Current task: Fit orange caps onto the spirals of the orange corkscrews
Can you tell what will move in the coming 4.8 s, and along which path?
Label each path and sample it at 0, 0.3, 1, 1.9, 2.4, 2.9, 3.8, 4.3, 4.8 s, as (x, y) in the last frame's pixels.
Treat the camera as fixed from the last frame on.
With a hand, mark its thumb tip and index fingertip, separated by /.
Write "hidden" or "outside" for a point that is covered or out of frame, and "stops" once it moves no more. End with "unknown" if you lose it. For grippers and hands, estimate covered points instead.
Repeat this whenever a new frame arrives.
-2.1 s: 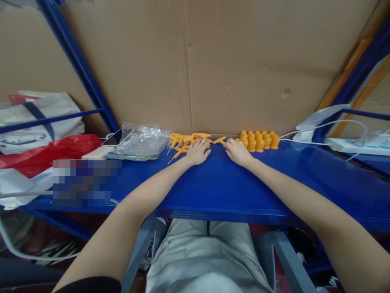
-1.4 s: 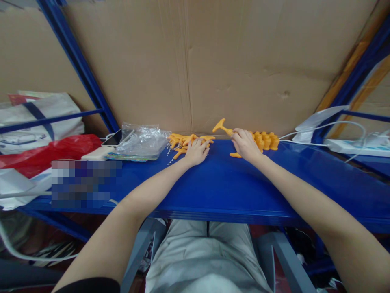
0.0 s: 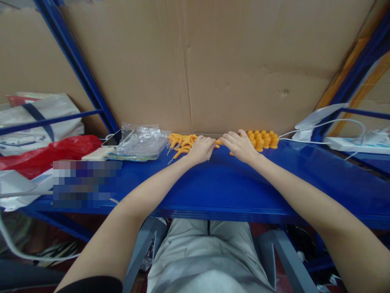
orange plastic cap: (219, 142) (219, 145) (220, 145) (266, 125) (266, 137) (267, 147) stops
left hand: (214, 144)/(214, 147) (211, 146)/(211, 149) (212, 148)/(212, 150) (203, 141)/(204, 143) (203, 141)/(208, 141) (209, 151)/(213, 146) (211, 158)/(215, 149) (210, 153)/(212, 144) (211, 152)/(213, 144)
right hand: (224, 143)/(218, 141) (222, 146)/(217, 141) (222, 146)/(220, 144) (262, 129)/(267, 129) unknown

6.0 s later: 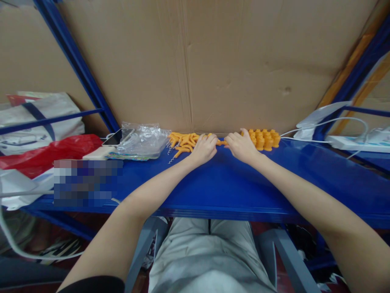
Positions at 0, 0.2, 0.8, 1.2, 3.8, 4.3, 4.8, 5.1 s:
orange plastic cap: (224, 143) (224, 142) (222, 143) (225, 142) hidden hidden (277, 146) (277, 146)
left hand: (213, 145)/(218, 143) (213, 145)/(216, 143) (214, 146)/(216, 146) (214, 149)/(216, 146) (214, 147)/(216, 147) (215, 146)/(221, 142) (213, 148)/(217, 145) (192, 143)/(195, 144)

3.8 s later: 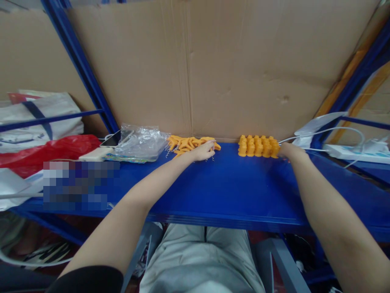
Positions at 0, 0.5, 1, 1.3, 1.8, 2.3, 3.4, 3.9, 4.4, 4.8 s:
orange T-handled corkscrew: (180, 152) (180, 152) (180, 152) (183, 152) (186, 152) (185, 152) (189, 148) (195, 151) stops
orange plastic cap: (243, 151) (243, 151) (243, 151) (243, 151) (243, 151) (242, 151) (232, 152) (230, 152) (225, 149) (224, 147)
left hand: (212, 152)/(215, 152) (213, 151)/(220, 147) (211, 152)/(216, 150) (190, 147)/(193, 148) (185, 155)/(186, 154) (181, 152)/(187, 151) (191, 149)/(192, 145) (199, 153)/(198, 150) stops

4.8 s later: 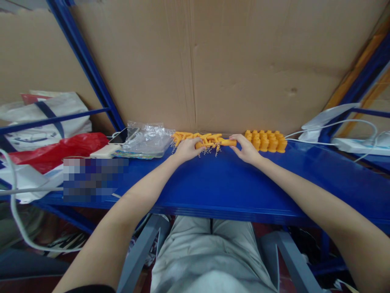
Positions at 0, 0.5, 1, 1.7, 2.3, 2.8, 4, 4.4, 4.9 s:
orange T-handled corkscrew: (200, 145) (205, 147) (205, 143) (206, 143) (209, 134) (209, 138) stops
orange plastic cap: (229, 142) (225, 145) (224, 142) (224, 141) (228, 134) (227, 138) (227, 140) (228, 138) (230, 141)
left hand: (204, 147)/(202, 144) (207, 149)/(206, 145) (206, 146)/(205, 140) (209, 145)/(205, 140) (212, 137)/(208, 132) (210, 142)/(209, 136) (211, 142)/(208, 138) stops
right hand: (230, 146)/(227, 141) (226, 147)/(220, 143) (226, 143)/(226, 138) (225, 145)/(226, 140) (228, 130)/(229, 136) (229, 136)/(229, 139) (229, 138)/(229, 140) (229, 140)/(229, 135) (231, 132)/(232, 147)

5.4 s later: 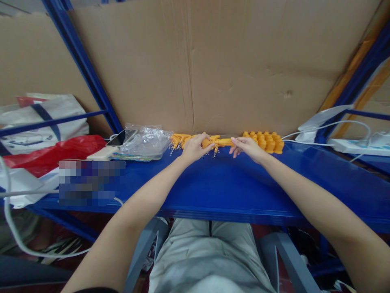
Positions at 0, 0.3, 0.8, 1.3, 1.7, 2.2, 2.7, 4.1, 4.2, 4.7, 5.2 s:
orange T-handled corkscrew: (207, 142) (208, 142) (209, 143) (208, 143) (208, 143) (232, 133) (234, 139) stops
orange plastic cap: (226, 142) (227, 143) (228, 143) (225, 143) (226, 143) (244, 138) (241, 143) (242, 145) (242, 145) hidden hidden
orange T-handled corkscrew: hidden hidden hidden hidden hidden hidden hidden (215, 155) (213, 154) (210, 153) (210, 145)
orange plastic cap: hidden hidden hidden hidden hidden hidden hidden (252, 144) (252, 144) (241, 148) (236, 149)
left hand: (212, 144)/(209, 140) (212, 144)/(209, 140) (213, 145)/(210, 141) (212, 144)/(209, 140) (213, 144)/(209, 140) (213, 155)/(218, 147) (214, 158)/(220, 153) (217, 159)/(221, 155) (215, 156)/(219, 153) (205, 155)/(209, 149) (207, 148)/(207, 144)
right hand: (227, 137)/(230, 148) (227, 132)/(229, 149) (228, 132)/(230, 151) (226, 140)/(226, 141) (226, 142)/(227, 144) (238, 140)/(238, 135) (241, 144)/(234, 142) (250, 141)/(249, 140) (251, 140)/(250, 138) (241, 142)/(242, 136) (233, 152)/(234, 148)

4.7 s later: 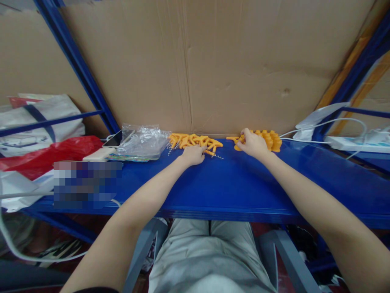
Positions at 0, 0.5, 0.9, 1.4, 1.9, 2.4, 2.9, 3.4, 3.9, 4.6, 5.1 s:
orange T-handled corkscrew: (208, 152) (208, 144) stops
orange plastic cap: (239, 146) (234, 148) (230, 145) (229, 142) (224, 144) (227, 142) stops
left hand: (204, 154)/(207, 148) (205, 148)/(205, 143) (205, 148)/(205, 141) (204, 147)/(203, 142) (210, 146)/(208, 141) stops
right hand: (239, 141)/(240, 135) (232, 151)/(232, 147) (229, 147)/(226, 144) (230, 145)/(225, 140) (226, 146)/(218, 138) (227, 147)/(221, 134) (227, 134)/(226, 140) (226, 138)/(228, 143) (225, 140)/(226, 141) (227, 138)/(229, 142) (226, 142)/(226, 140)

